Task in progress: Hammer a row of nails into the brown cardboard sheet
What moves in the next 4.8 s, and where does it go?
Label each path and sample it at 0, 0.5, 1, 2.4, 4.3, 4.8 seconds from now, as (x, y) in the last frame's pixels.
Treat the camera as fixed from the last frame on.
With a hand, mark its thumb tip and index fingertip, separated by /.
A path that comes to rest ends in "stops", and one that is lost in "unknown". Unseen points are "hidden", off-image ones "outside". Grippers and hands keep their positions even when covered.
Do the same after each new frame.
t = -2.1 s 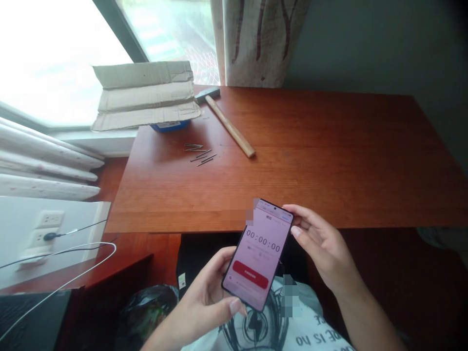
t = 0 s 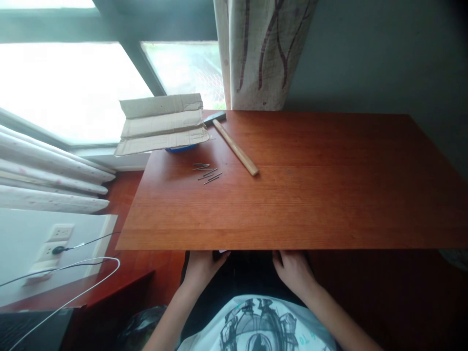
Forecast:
right hand: (269, 252)/(270, 245) (274, 265)/(262, 249) (274, 268)/(258, 253) (279, 248)/(269, 241) (239, 159)/(241, 150) (239, 158)/(242, 150)

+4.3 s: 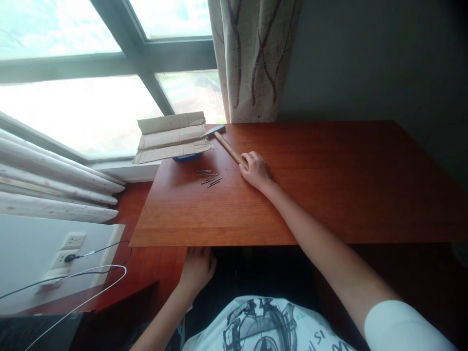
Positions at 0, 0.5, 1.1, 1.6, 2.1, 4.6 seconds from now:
left hand: (206, 254)/(209, 248) (200, 275)/(210, 259) (200, 275)/(208, 259) (201, 271)/(208, 258) (201, 262)/(209, 249) (192, 167)/(196, 166)

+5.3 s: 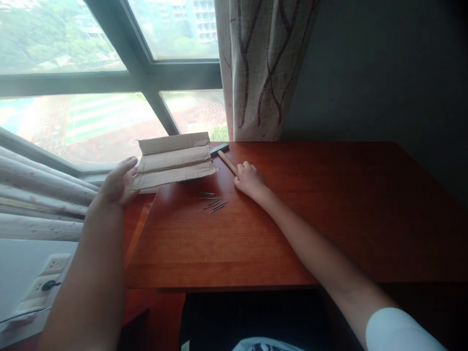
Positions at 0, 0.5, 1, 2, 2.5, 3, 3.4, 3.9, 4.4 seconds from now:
hammer with wooden handle: (234, 170) (245, 165) (248, 174) (315, 206) (348, 266) stops
brown cardboard sheet: (176, 160) (176, 159) (176, 162) (177, 163) (180, 163) (226, 171) (278, 219) (277, 223) (276, 208)
right hand: (233, 176)/(236, 169) (241, 172)/(244, 166) (249, 183)/(252, 176) (313, 214)/(318, 205) unknown

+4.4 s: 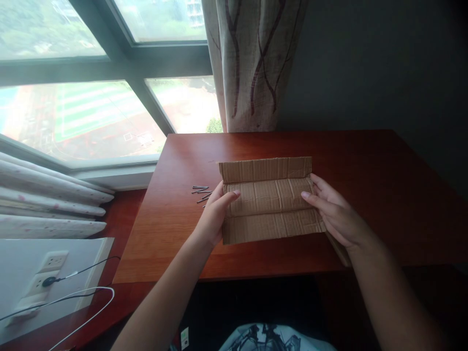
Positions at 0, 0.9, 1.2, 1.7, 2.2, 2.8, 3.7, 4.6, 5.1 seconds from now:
brown cardboard sheet: (269, 199) (267, 205) (267, 206) (267, 206) (267, 205) (267, 205) (270, 204) (301, 213) (283, 218)
left hand: (241, 194)/(242, 183) (244, 200)/(242, 188) (244, 199)/(242, 188) (229, 195)/(232, 189) (194, 199)/(193, 195) (200, 202)/(199, 206) (201, 205)/(202, 203) stops
right hand: (302, 190)/(298, 173) (272, 224)/(258, 210) (271, 225)/(258, 210) (272, 225)/(258, 211) (287, 213)/(276, 200) (296, 212)/(284, 198) (309, 195)/(310, 181) (341, 201)/(339, 192) (326, 204)/(322, 193)

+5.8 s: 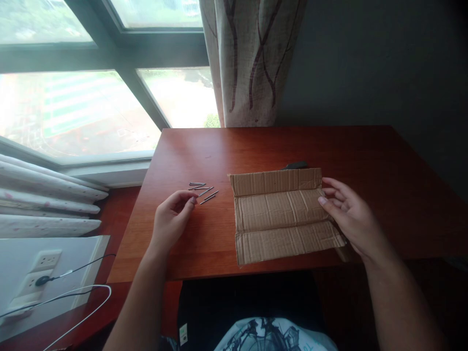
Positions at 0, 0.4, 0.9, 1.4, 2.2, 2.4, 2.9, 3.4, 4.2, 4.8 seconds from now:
brown cardboard sheet: (282, 214) (281, 214) (281, 215) (281, 215) (273, 213) (286, 194) (282, 216) (283, 220) (287, 216) (286, 213)
metal nail: (202, 195) (204, 194) (210, 196) (232, 202) hidden hidden hidden (227, 206) (239, 196) (264, 210)
left hand: (198, 200)/(197, 199) (200, 199)/(198, 198) (208, 199)/(205, 197) (229, 203)/(223, 201) (203, 196)/(200, 197) (194, 194)/(192, 194) (205, 195)/(201, 194) (225, 200)/(219, 211) (235, 194)/(234, 198) (259, 205)/(262, 206)
right hand: (317, 196)/(319, 181) (292, 201)/(279, 187) (271, 209)/(259, 192) (272, 207)/(263, 191) (292, 172)/(291, 169) (324, 207)/(335, 215) (312, 250)/(314, 261) unknown

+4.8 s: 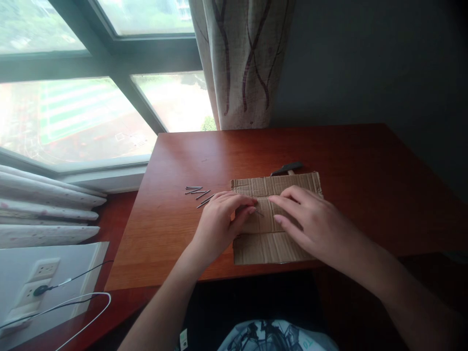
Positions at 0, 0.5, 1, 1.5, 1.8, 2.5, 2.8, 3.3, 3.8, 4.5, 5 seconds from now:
brown cardboard sheet: (280, 215) (282, 219) (281, 218) (281, 218) (283, 219) (286, 218) (287, 218) (284, 221) (273, 221) (268, 208) (271, 210)
metal nail: (260, 213) (241, 193) (235, 193) (243, 205) (242, 204) (239, 205) (240, 206) (239, 207) (230, 210) (225, 215) (229, 204)
left hand: (254, 208)/(257, 208) (234, 192)/(234, 193) (229, 190)/(228, 195) (239, 200)/(235, 203) (237, 199)/(235, 202) (235, 200)/(231, 203) (236, 201)/(232, 205) (238, 204)/(234, 208) (226, 207)/(222, 211) (220, 210)/(217, 214) (226, 202)/(222, 206)
right hand: (282, 214)/(270, 205) (266, 219)/(265, 202) (271, 221)/(272, 197) (272, 222)/(273, 195) (275, 223)/(275, 197) (336, 213)/(337, 195) (331, 215)/(325, 203) (335, 200)/(293, 213) (311, 209)/(293, 202) (313, 188)/(305, 180) (313, 197)/(308, 189)

